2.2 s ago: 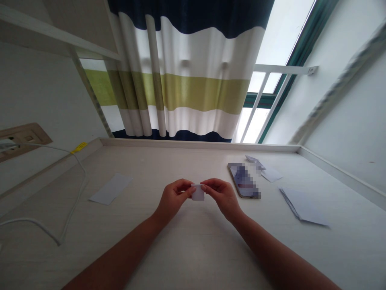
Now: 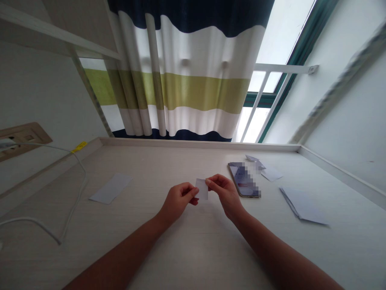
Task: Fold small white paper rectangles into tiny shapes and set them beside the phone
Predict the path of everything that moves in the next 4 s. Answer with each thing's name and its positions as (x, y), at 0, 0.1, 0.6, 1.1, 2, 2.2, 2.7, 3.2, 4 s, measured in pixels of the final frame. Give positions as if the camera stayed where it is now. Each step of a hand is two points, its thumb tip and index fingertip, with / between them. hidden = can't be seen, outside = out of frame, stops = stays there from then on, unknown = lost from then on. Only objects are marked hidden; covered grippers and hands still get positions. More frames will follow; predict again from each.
small folded white paper: (201, 189) (202, 189) (203, 188) (201, 190) (196, 196) (198, 197) (195, 193) (195, 194) (193, 190)
left hand: (201, 189)/(198, 195) (200, 189)/(198, 196) (200, 191)/(200, 194) (199, 189)/(197, 197) (194, 186)/(193, 191) (196, 188)/(195, 192) (194, 183)/(195, 185) (199, 188)/(200, 184) (190, 184)/(197, 178)
right hand: (206, 181)/(208, 183) (206, 181)/(207, 183) (207, 180)/(209, 183) (205, 182)/(207, 183) (199, 188)/(199, 189) (200, 188)/(202, 191) (199, 189)/(198, 187) (197, 192)/(199, 189) (201, 189)/(200, 181)

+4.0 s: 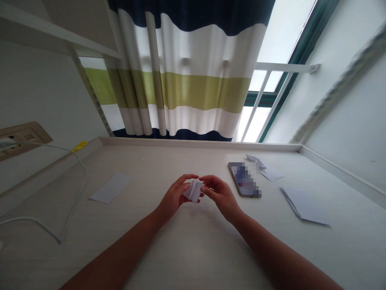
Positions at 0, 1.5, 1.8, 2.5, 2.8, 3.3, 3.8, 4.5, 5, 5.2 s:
small folded white paper: (194, 190) (190, 197) (190, 197) (189, 198) (190, 198) (193, 188) stops
left hand: (191, 183)/(197, 178) (193, 184)/(192, 191) (193, 185)/(194, 190) (194, 184)/(195, 188) (194, 184)/(194, 189) (201, 191)/(197, 185) (199, 195)/(198, 191) (199, 195)/(199, 197) (198, 194)/(198, 193) (197, 194)/(198, 192)
right hand: (201, 189)/(200, 181) (200, 195)/(195, 195) (198, 197)/(194, 197) (197, 198)/(193, 198) (197, 197)/(193, 196) (198, 191)/(204, 189) (199, 187)/(200, 188) stops

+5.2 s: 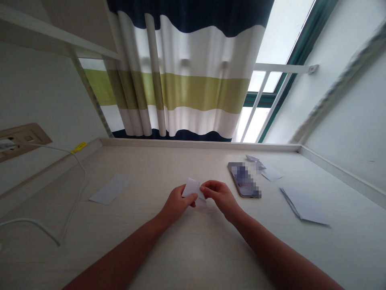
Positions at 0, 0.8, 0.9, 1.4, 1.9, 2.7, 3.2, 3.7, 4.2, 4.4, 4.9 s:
small folded white paper: (194, 189) (192, 187) (192, 187) (190, 185) (199, 193) (199, 200) (200, 197) (200, 199) (199, 198) (199, 198) (202, 204)
left hand: (197, 194)/(198, 193) (196, 192)/(195, 193) (196, 192)/(195, 193) (195, 189)/(193, 190) (202, 195)/(202, 195) (198, 190)/(199, 193) (196, 185)/(202, 187) (200, 191)/(200, 190) (199, 186)/(199, 191) (199, 188)/(199, 190) (202, 196)/(203, 198)

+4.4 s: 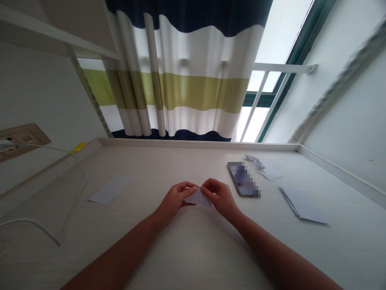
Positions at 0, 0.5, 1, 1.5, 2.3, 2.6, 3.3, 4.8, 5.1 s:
small folded white paper: (198, 197) (201, 203) (200, 203) (200, 203) (200, 201) (200, 203) (200, 201) (193, 192) (191, 192)
left hand: (198, 187)/(199, 190) (201, 196)/(203, 198) (201, 198)/(199, 200) (201, 199)/(200, 199) (200, 197)/(201, 198) (202, 199)/(201, 200) (203, 194)/(201, 203) (194, 185)/(194, 190) (195, 186)/(195, 190)
right hand: (202, 188)/(202, 192) (200, 190)/(202, 193) (199, 191)/(202, 195) (198, 189)/(200, 194) (199, 186)/(200, 195) (198, 190)/(199, 194) (199, 189)/(201, 192) (197, 201)/(196, 190) (200, 192)/(198, 192)

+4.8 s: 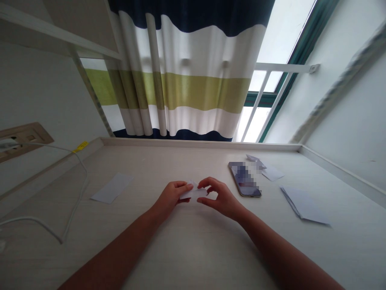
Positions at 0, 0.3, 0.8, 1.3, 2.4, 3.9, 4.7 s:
small folded white paper: (194, 192) (193, 191) (195, 195) (197, 192) (197, 190) (198, 184) (199, 182)
left hand: (196, 185)/(196, 189) (197, 186)/(197, 190) (199, 186)/(199, 194) (201, 190)/(199, 197) (198, 190)/(197, 195) (197, 190)/(197, 182) (195, 188)/(196, 182)
right hand: (199, 200)/(197, 190) (201, 191)/(199, 191) (203, 188)/(202, 190) (202, 186)/(202, 184) (203, 185)/(202, 181) (203, 189)/(201, 182) (209, 182)/(209, 180)

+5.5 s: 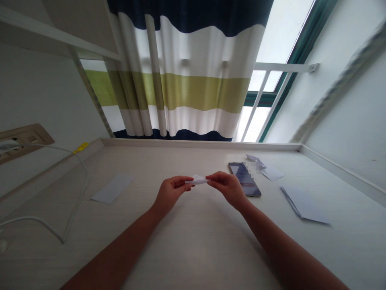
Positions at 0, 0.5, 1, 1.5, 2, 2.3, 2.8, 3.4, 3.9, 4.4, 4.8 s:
small folded white paper: (198, 180) (199, 180) (196, 184) (196, 188) (199, 189) (199, 191) (199, 184) (201, 184) (200, 187) stops
left hand: (194, 185)/(194, 179) (194, 184)/(194, 181) (195, 185)/(194, 181) (196, 187)/(196, 187) (197, 186)/(199, 185) (198, 188)/(201, 187) (194, 182)/(199, 182) (198, 187)/(201, 188) (201, 190)/(200, 185) stops
right hand: (207, 183)/(205, 179) (208, 182)/(207, 180) (206, 183)/(207, 182) (200, 187)/(201, 185) (202, 185)/(204, 187) (202, 187)/(203, 189) (207, 181)/(205, 183) (207, 179)/(203, 180) (201, 186)/(207, 185) (199, 189)/(202, 187) (200, 188)/(199, 187)

